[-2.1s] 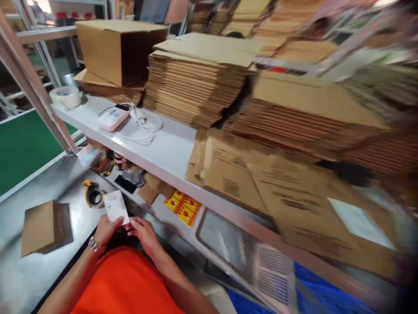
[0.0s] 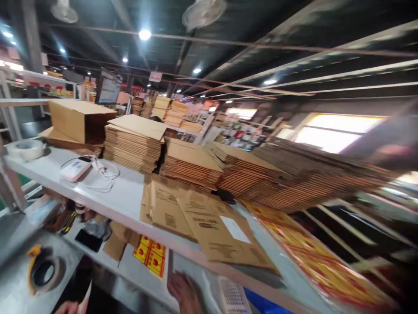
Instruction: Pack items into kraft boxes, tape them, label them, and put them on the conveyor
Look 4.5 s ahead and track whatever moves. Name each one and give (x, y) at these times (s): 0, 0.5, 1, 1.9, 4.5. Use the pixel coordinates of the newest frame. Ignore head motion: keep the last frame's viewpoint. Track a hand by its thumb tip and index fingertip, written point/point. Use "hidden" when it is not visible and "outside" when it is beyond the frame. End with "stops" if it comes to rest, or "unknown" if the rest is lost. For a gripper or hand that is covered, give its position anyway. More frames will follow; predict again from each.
right hand: (173, 272)/(173, 273) outside outside outside outside

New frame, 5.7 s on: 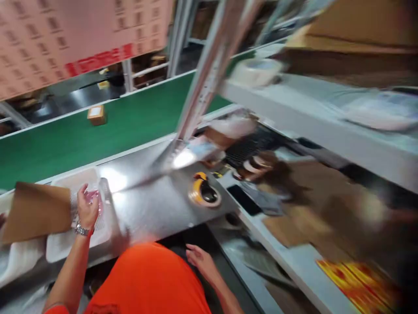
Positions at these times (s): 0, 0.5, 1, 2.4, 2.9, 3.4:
folding kraft box: (37, 211) (29, 219) (117, 190) (187, 188) (183, 195) (179, 202)
left hand: (95, 194)/(86, 184) (29, 239)/(12, 245) (94, 199)/(98, 191) unknown

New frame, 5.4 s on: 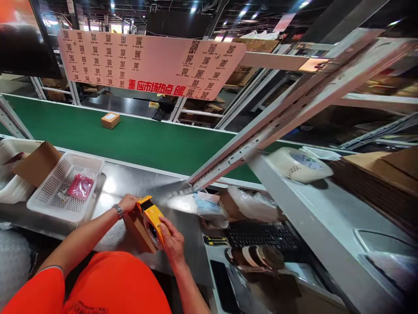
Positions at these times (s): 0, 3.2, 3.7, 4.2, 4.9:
folding kraft box: (140, 229) (142, 209) (139, 213) (136, 216) (136, 215)
yellow tape dispenser: (152, 220) (182, 227) stops
pink item in clear bag: (80, 187) (80, 183) (73, 171) (137, 199) (143, 200)
left hand: (145, 196)/(139, 207) (83, 187)/(79, 186) (74, 180)/(75, 177) (132, 206)/(138, 201) (134, 201)/(140, 191)
right hand: (159, 224)/(157, 218) (154, 210)/(165, 201) unknown

